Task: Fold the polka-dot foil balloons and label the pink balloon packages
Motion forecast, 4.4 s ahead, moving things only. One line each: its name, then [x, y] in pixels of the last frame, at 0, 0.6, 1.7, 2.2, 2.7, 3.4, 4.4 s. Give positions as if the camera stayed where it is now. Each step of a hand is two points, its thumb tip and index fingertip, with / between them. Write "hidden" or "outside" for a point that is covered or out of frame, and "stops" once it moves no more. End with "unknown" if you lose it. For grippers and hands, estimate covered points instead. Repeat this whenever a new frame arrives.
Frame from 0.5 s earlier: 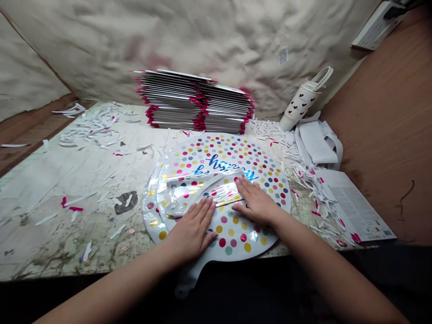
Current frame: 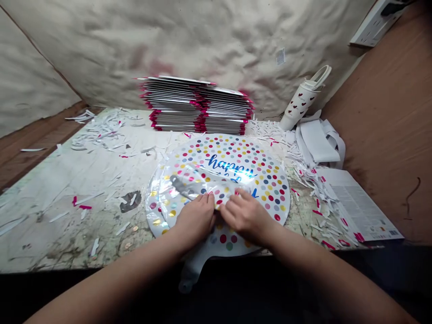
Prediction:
polka-dot foil balloon: [211, 192] [228, 225] [235, 185] [221, 178] [243, 214] [258, 174] [254, 192]
pink and white balloon package: [359, 205] [359, 205] [359, 205] [365, 195] [255, 171] hidden [214, 231]
left hand: [212, 212]/[213, 197] [210, 226]/[224, 218] [227, 186]/[224, 186] [213, 184]/[218, 182] [222, 205]/[230, 198] unknown
right hand: [229, 210]/[223, 207] [244, 231]/[232, 227] [268, 185]/[275, 165] [426, 234]/[411, 217] [265, 187]/[247, 201] [265, 176]/[266, 177] [263, 195]/[261, 193]

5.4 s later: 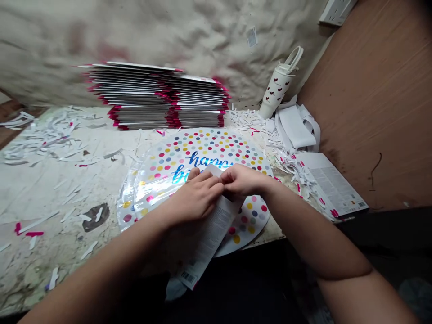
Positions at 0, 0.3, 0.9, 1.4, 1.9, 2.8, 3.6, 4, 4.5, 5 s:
pink and white balloon package: [206, 229] [215, 172] [224, 215] [216, 214] [221, 215] [201, 200] [197, 196] [201, 203] [204, 231] [216, 246]
left hand: [215, 197]/[216, 198] [200, 178]/[198, 171] [194, 190]/[198, 198] [209, 206]/[208, 231] [213, 211]/[213, 233] [185, 243]/[194, 237] [195, 222]/[196, 218] [176, 252]/[178, 251] [192, 254]/[191, 255] [198, 279]/[201, 277]
right hand: [227, 190]/[223, 193] [232, 182]/[225, 163] [236, 154]/[232, 165] [212, 199]/[210, 203] [229, 194]/[227, 198] [220, 242]/[211, 235] [220, 223]/[211, 214] [212, 229]/[201, 218] [212, 281]/[200, 268] [214, 291]/[204, 286]

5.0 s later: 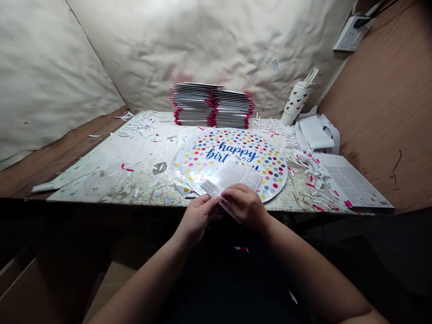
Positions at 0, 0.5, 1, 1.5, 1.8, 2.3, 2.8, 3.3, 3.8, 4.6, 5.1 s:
polka-dot foil balloon: [233, 156] [233, 156] [233, 156] [233, 156] [230, 169] [230, 167] [230, 165] [224, 169] [229, 155] [225, 160] [223, 158]
pink and white balloon package: [233, 182] [265, 180] [214, 76] [191, 81] stops
left hand: [219, 195]/[220, 200] [236, 177]/[258, 162] [198, 79]/[202, 71] [236, 163]/[233, 164] [220, 201]/[227, 202] [229, 184]/[224, 186] [196, 175]/[199, 164] [195, 189]/[208, 187] unknown
right hand: [229, 198]/[223, 197] [280, 180]/[277, 164] [288, 151]/[291, 145] [244, 200]/[236, 188] [249, 193]/[239, 191] [241, 199]/[240, 189] [244, 165]/[244, 170] [278, 182]/[270, 171] [271, 150]/[271, 157] [257, 161]/[265, 153] [265, 141]/[276, 137]

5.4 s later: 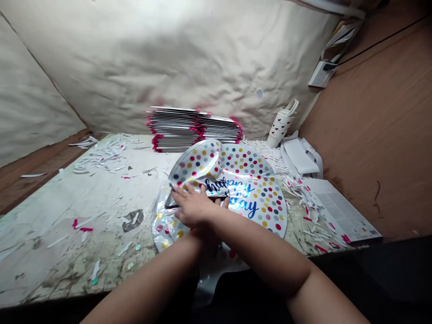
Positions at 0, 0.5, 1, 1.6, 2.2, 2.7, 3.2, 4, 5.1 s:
polka-dot foil balloon: [201, 173] [197, 179] [254, 131] [231, 203] [240, 203] [241, 203] [235, 199] [233, 207] [227, 230]
right hand: [176, 211]/[167, 190] [191, 210]/[190, 200] [270, 135]/[266, 137] [237, 236]/[228, 227] [287, 192]/[288, 191] [292, 189]/[291, 186] [244, 229]/[229, 219] [243, 252]/[232, 233] [264, 243]/[254, 244]

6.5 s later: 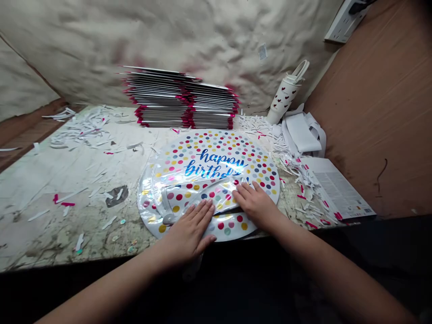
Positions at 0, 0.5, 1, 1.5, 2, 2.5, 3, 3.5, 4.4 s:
polka-dot foil balloon: [203, 198] [226, 222] [223, 192] [225, 193] [221, 191] [230, 195] [244, 202] [279, 174] [250, 187]
pink and white balloon package: [339, 188] [339, 188] [339, 188] [339, 188] [339, 188] [346, 164] [264, 170] [224, 224] [219, 241]
left hand: [214, 237]/[217, 208] [209, 229]/[228, 217] [213, 201]/[206, 211] [213, 189]/[206, 194] [215, 192]/[211, 186] unknown
right hand: [240, 204]/[231, 199] [246, 221]/[251, 195] [240, 194]/[237, 199] [217, 196]/[223, 177] [310, 197]/[323, 172] [346, 205]/[336, 187] [265, 190]/[254, 187] [281, 174]/[279, 172] [252, 192]/[247, 186]

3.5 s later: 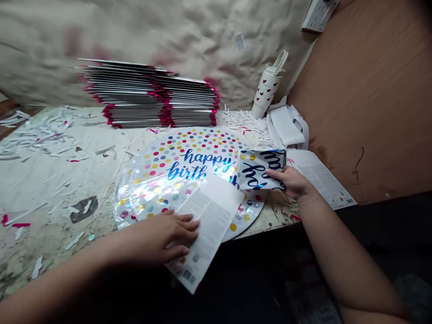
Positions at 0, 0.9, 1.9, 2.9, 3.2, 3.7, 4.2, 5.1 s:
polka-dot foil balloon: [261, 170] [232, 187] hidden hidden hidden hidden hidden hidden
pink and white balloon package: [205, 229] [201, 247] [218, 176] [223, 237] [229, 241] [235, 245] [217, 233] [196, 206]
left hand: [196, 245]/[207, 240] [216, 203]/[214, 205] [196, 195]/[176, 172] [208, 221]/[202, 238] [211, 224]/[206, 242] [216, 226]/[211, 239] [198, 222]/[195, 227] [189, 250]/[189, 249]
right hand: [263, 171]/[262, 169] [233, 192]/[229, 186] [234, 197]/[227, 181] [213, 215]/[208, 218] [220, 211]/[213, 212] [225, 219]/[218, 221] [275, 233]/[271, 227] [218, 242]/[217, 243]

